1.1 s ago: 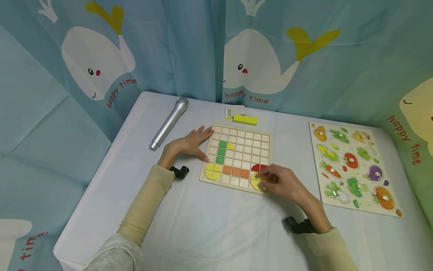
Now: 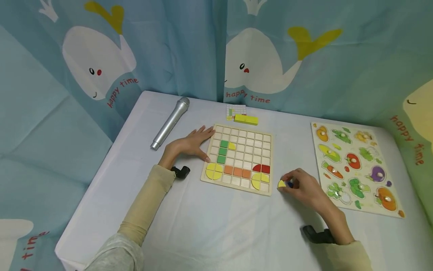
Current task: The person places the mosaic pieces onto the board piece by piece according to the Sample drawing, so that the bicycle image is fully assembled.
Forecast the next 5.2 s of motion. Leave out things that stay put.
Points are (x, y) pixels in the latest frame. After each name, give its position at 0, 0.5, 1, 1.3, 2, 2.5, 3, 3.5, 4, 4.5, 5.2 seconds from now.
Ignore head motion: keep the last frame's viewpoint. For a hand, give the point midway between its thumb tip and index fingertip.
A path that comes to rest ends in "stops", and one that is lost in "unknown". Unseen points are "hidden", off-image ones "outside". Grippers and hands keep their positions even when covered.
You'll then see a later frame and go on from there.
yellow quarter-circle mosaic piece: (281, 184) (277, 178) (269, 185) (266, 186) (264, 186) (264, 186) (264, 186) (264, 186) (264, 186) (264, 186) hidden
blue mosaic piece: (290, 184) hidden hidden hidden hidden (282, 184) (283, 185) (284, 185) (273, 181) (260, 178) (239, 180)
right hand: (290, 186) (283, 179) (279, 183) (277, 185) (275, 184) (293, 183) (295, 184) (291, 187) (282, 183) (266, 181) (245, 183)

